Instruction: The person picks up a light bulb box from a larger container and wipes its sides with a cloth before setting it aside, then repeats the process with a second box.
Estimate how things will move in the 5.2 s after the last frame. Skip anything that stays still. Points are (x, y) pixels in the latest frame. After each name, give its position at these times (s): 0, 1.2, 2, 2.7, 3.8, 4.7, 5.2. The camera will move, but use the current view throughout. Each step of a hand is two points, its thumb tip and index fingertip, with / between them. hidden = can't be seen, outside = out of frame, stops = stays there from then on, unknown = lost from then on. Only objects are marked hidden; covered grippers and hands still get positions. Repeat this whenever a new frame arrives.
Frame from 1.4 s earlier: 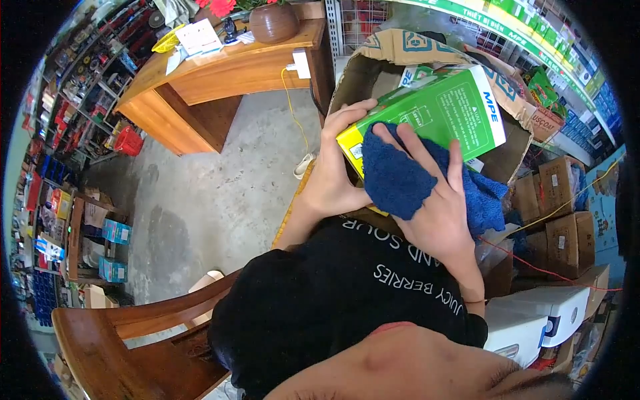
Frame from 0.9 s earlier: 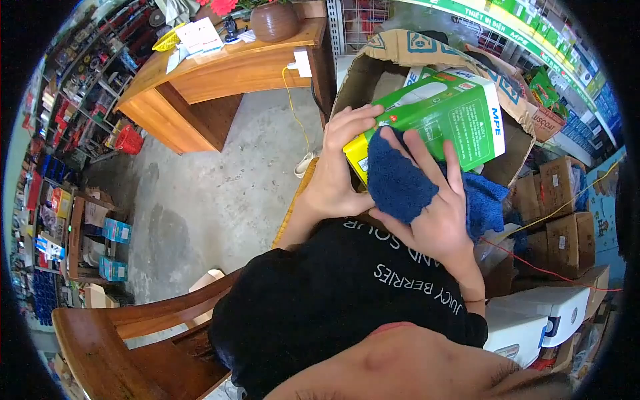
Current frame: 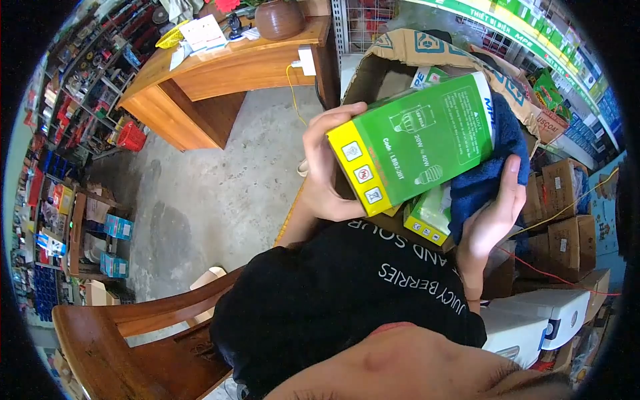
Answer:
green and yellow MPE 20W LED bulb box: (413, 143) (432, 129) (441, 129) (421, 143) (417, 146) (428, 142) (424, 140)
dark blue cloth: (488, 170) (350, 182) (349, 137) (309, 158) (296, 172) (308, 116) (305, 141)
left hand: (391, 197)/(343, 114) (292, 137)/(287, 124) (352, 170)/(336, 118) (338, 156)/(302, 120) (327, 159)/(306, 124) (330, 151)/(332, 129) (318, 155)/(324, 127)
right hand: (513, 156)/(496, 127) (434, 199)/(455, 120) (433, 183)/(475, 126) (422, 189)/(440, 138) (420, 194)/(430, 158) (424, 196)/(446, 155) (419, 187)/(430, 153)

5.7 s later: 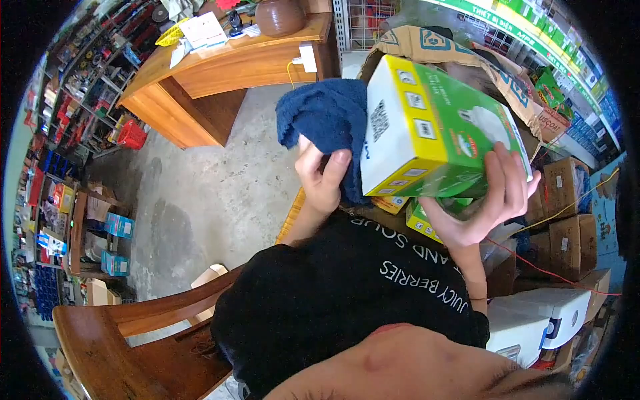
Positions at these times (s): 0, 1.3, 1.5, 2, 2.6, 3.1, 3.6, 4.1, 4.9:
green and yellow MPE 20W LED bulb box: (442, 130) (438, 130) (437, 138) (440, 127) (435, 140) (426, 148) (413, 162) (392, 185) (407, 180)
dark blue cloth: (325, 122) (328, 129) (324, 128) (336, 144) (322, 128) (323, 141) (319, 151) (344, 105) (342, 116)
left hand: (340, 153)/(343, 139) (366, 187)/(367, 152) (364, 180)/(369, 140) (354, 174)/(363, 119) (323, 150)/(346, 130) (308, 141)/(334, 132) (317, 135)/(344, 119) (330, 129)/(353, 112) (324, 148)/(348, 133)
right hand: (425, 183)/(470, 153) (429, 177)/(446, 138) (424, 185)/(440, 158) (430, 176)/(460, 140) (422, 191)/(439, 173) (421, 194)/(437, 183) (416, 208)/(447, 189) (402, 224)/(426, 198) (417, 199)/(482, 183)

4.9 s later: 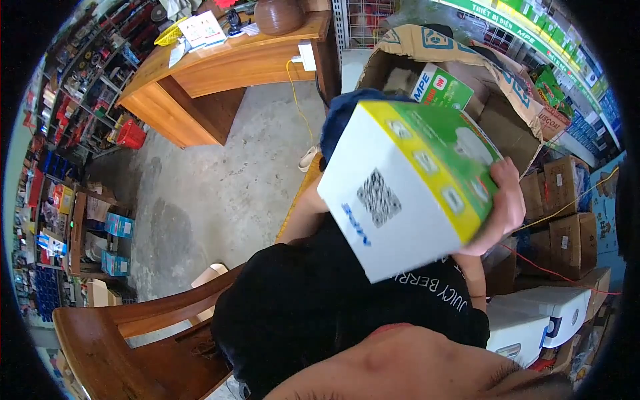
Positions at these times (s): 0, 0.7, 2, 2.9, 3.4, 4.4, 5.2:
green and yellow MPE 20W LED bulb box: (408, 180) (438, 155) (430, 128) (416, 141) (426, 135) (416, 151) (416, 162)
dark blue cloth: (342, 115) (316, 119) (310, 138) (298, 152) (314, 152) (300, 148) (320, 128)
left hand: (324, 147)/(348, 131) (308, 141)/(328, 110) (319, 166)/(325, 88) (303, 192)/(319, 103) (374, 220)/(331, 100) (318, 215)/(323, 94) (332, 133)/(322, 80)
right hand: (418, 198)/(484, 183) (440, 177)/(470, 193) (423, 174)/(408, 170) (413, 187)/(401, 190) (423, 176)/(418, 172) (472, 200)/(499, 117) (419, 200)/(440, 208)

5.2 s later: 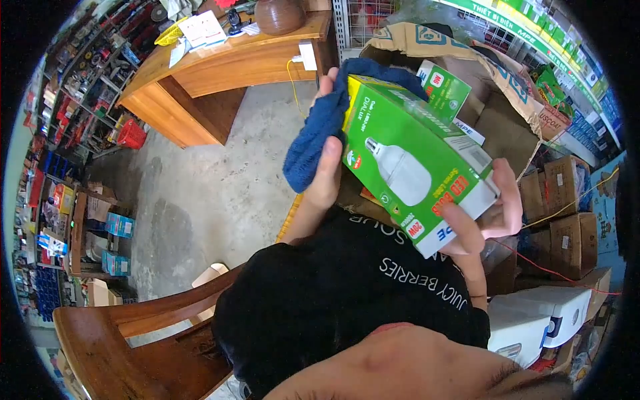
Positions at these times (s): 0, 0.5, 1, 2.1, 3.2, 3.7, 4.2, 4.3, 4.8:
green and yellow MPE 20W LED bulb box: (416, 162) (462, 160) (430, 153) (427, 153) (436, 150) stops
dark blue cloth: (320, 128) (324, 120) (336, 150) (327, 150) (326, 147) (319, 145) (313, 144) stops
left hand: (333, 133)/(322, 80) (293, 132)/(325, 95) (360, 156)/(370, 94) (351, 151)/(369, 101) (337, 152)/(376, 134) (323, 148)/(359, 149) (311, 145)/(345, 157) stops
right hand: (419, 200)/(441, 208) (445, 213)/(510, 218) (433, 199)/(460, 219) (420, 206)/(415, 237) (432, 194)/(464, 204) (426, 188)/(459, 207) (425, 191)/(457, 206) (429, 189)/(469, 202) (429, 190)/(467, 200)

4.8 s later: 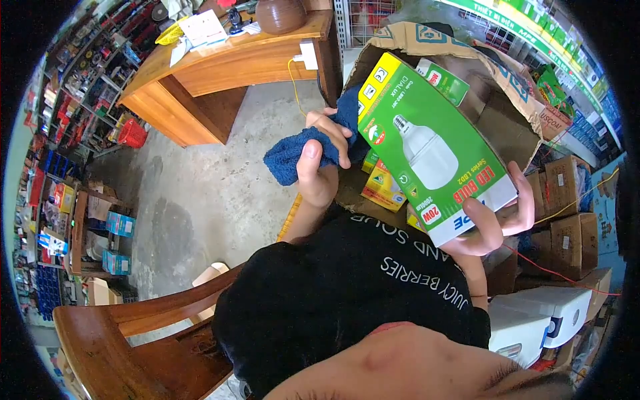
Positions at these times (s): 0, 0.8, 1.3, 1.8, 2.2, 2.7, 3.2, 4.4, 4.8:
green and yellow MPE 20W LED bulb box: (436, 148) (438, 146) (458, 132) (469, 146) (462, 142) (451, 140) (448, 139) (376, 107) (434, 123)
dark blue cloth: (313, 145) (317, 144) (359, 65) (454, 80) (383, 102) (389, 159) (372, 150) (306, 124) (368, 153)
left hand: (313, 148)/(344, 156) (291, 135)/(314, 171) outside (481, 17)/outside (422, 151)/(444, 49) (426, 183)/(433, 134) (408, 167)/(381, 121) (321, 106)/(303, 104) (403, 183)/(406, 139)
right hand: (431, 190)/(469, 199) (433, 191)/(480, 194) (448, 178)/(504, 178) (433, 173)/(494, 191) (432, 184)/(512, 164) (435, 182)/(492, 184) (471, 292)/(485, 224) (310, 257)/(262, 256) (411, 196)/(471, 136)

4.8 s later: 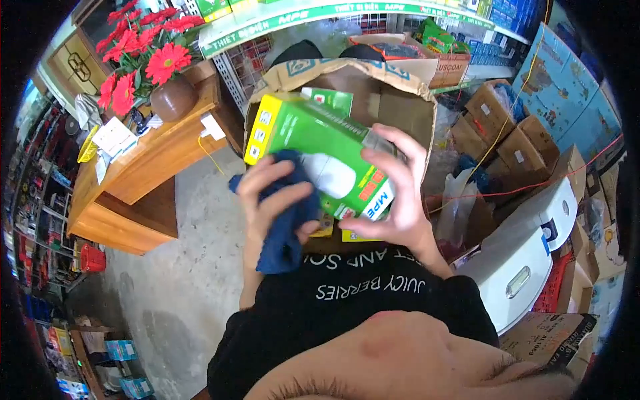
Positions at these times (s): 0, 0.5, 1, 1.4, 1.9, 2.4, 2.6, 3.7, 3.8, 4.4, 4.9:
green and yellow MPE 20W LED bulb box: (325, 158) (347, 141) (344, 155) (337, 175) (347, 176) (341, 179) (335, 184) (338, 181) stops
dark blue cloth: (285, 212) (343, 206) (363, 198) (381, 187) (304, 232) (320, 230) (350, 174) (399, 194) (380, 197) (324, 224) (347, 210)
left hand: (326, 219)/(308, 185) (397, 219)/(369, 113) (315, 232)/(314, 183) (325, 233)/(278, 170) (315, 233)/(281, 179) (324, 238)/(264, 180) (324, 243)/(265, 180) (325, 245)/(284, 188) (325, 246)/(284, 188) (320, 243)/(286, 191) (323, 246)/(290, 194)
right hand: (338, 225)/(358, 154) (353, 220)/(352, 195) (362, 217)/(379, 194) (375, 189)/(410, 172) (327, 255)/(314, 233) (337, 245)/(330, 228) (362, 197)/(364, 170) (393, 200)/(423, 202) (374, 205)/(410, 205) (343, 238)/(339, 232) (353, 223)/(366, 221)

